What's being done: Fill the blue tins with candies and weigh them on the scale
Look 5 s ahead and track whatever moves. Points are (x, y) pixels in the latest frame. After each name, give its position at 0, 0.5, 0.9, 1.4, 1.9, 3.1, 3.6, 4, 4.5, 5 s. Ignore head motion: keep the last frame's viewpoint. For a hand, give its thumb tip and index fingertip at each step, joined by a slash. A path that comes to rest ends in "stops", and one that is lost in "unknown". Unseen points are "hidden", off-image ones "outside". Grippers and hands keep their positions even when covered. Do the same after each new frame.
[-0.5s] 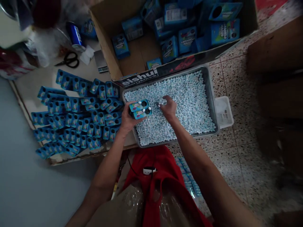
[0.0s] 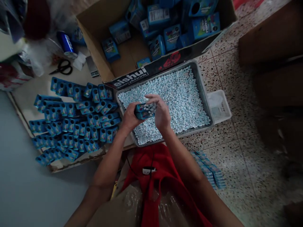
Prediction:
pair of blue tins: (144, 111) (147, 107) (146, 114) (128, 153) (121, 139) (117, 135) stops
blue candy tin: (110, 50) (110, 50) (110, 50) (110, 50) (110, 50) (118, 48) (137, 74) (148, 93) (135, 140) (131, 128)
blue candy tin: hidden hidden hidden hidden hidden (138, 29) (152, 72) (162, 89) (137, 128) (127, 120)
left hand: (146, 117)/(140, 104) (152, 118)/(143, 102) (151, 128)/(143, 108) (136, 159)/(122, 146) (117, 152)/(106, 148) (122, 67)/(117, 39) (147, 98)/(135, 72) (157, 114)/(152, 92) (140, 143)/(137, 124) (134, 130)/(127, 119)
right hand: (160, 103)/(147, 104) (161, 115)/(165, 102) (149, 122)/(147, 107) (132, 156)/(129, 145) (130, 138)/(119, 133) (142, 46)/(133, 16) (142, 87)/(147, 60) (143, 110)/(154, 85) (138, 147)/(139, 129) (138, 99)/(135, 95)

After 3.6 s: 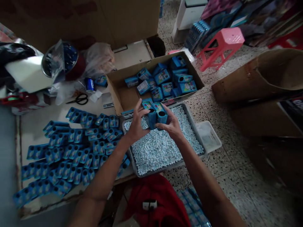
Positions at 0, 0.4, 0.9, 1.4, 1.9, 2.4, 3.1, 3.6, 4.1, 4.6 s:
blue candy tin: (150, 113) (156, 126) (143, 167) (138, 155) (152, 145) (153, 144) (156, 141) (153, 139) (148, 141) (148, 140)
blue candy tin: (160, 113) (166, 123) (144, 155) (135, 147) (151, 138) (150, 138) (153, 135) (151, 133) (145, 136) (145, 134)
left hand: (155, 129)/(149, 112) (162, 143)/(159, 126) (149, 169)/(144, 151) (141, 157)/(134, 146) (154, 147)/(150, 134) (155, 149)/(148, 136) (159, 145)/(153, 132) (158, 144)/(150, 131) (154, 146)/(143, 135) (152, 146)/(144, 132)
right hand: (154, 122)/(156, 104) (153, 139)/(159, 119) (146, 175)/(145, 156) (144, 128)/(140, 124) (153, 124)/(151, 127) unknown

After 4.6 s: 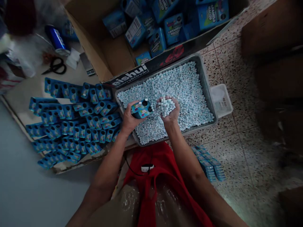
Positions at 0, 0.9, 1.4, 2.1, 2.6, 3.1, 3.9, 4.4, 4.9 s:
blue candy tin: (144, 112) (144, 112) (144, 115) (147, 116) (139, 116) (138, 124) (150, 123) (153, 118) (108, 179)
blue candy tin: (140, 106) (141, 106) (141, 109) (145, 109) (137, 108) (137, 116) (150, 114) (149, 110) (104, 174)
left hand: (149, 119)/(138, 104) (148, 116)/(140, 104) (147, 119)/(139, 106) (147, 119)/(145, 106) (142, 118)/(135, 106) (141, 125)/(134, 113) (145, 124)/(145, 112) (155, 121)/(147, 108) (116, 171)/(101, 173)
right hand: (170, 97)/(159, 100) (169, 101)/(165, 104) (156, 99)/(161, 94) (159, 105)/(149, 113) (154, 117)/(155, 107) (152, 105)/(155, 105) (170, 99)/(166, 98) (162, 119)/(161, 106) (166, 125)/(169, 117)

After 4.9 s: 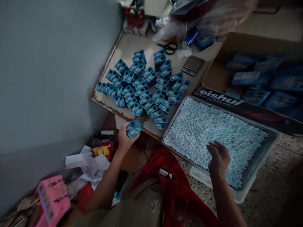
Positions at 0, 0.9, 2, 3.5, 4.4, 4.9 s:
blue candy tin: (135, 132) (148, 114) stops
blue candy tin: (133, 126) (147, 110) stops
blue candy tin: (240, 62) (240, 62) hidden (194, 130) (206, 122) (196, 125)
blue candy tin: (246, 78) (246, 78) (286, 102) (199, 136) (212, 115) (199, 119)
left hand: (140, 133)/(132, 123) (199, 65)/(199, 61) unknown
right hand: (210, 145)/(214, 143) (286, 90)/(281, 89) outside/(298, 96) (205, 132)/(203, 137) (222, 118)/(219, 116) (236, 129)/(227, 126)

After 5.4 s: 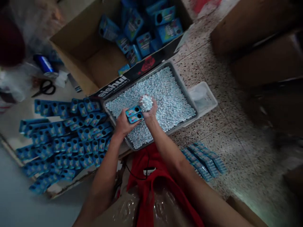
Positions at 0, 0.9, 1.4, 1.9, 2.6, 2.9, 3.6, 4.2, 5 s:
blue candy tin: (135, 118) (138, 119) (137, 114) (135, 109) (135, 115) (133, 112) (126, 115) (129, 118) (131, 120)
blue candy tin: (133, 112) (135, 112) (134, 107) (133, 100) (133, 108) (130, 106) (123, 109) (127, 112) (129, 114)
left hand: (140, 121)/(129, 110) (146, 122)/(131, 111) unknown

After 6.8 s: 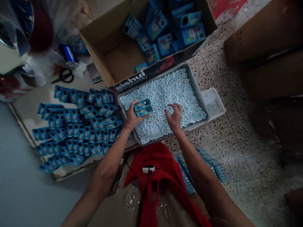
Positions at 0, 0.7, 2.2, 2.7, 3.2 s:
blue candy tin: (144, 111) (135, 116) (150, 129) (97, 188) (81, 171)
blue candy tin: (142, 105) (134, 109) (145, 123) (93, 185) (76, 174)
left hand: (151, 117)/(140, 103) (142, 122)/(132, 106) (161, 132)/(144, 121) (99, 176)/(94, 183) (80, 160)/(68, 164)
right hand: (165, 110)/(168, 106) (151, 105)/(154, 107) unknown

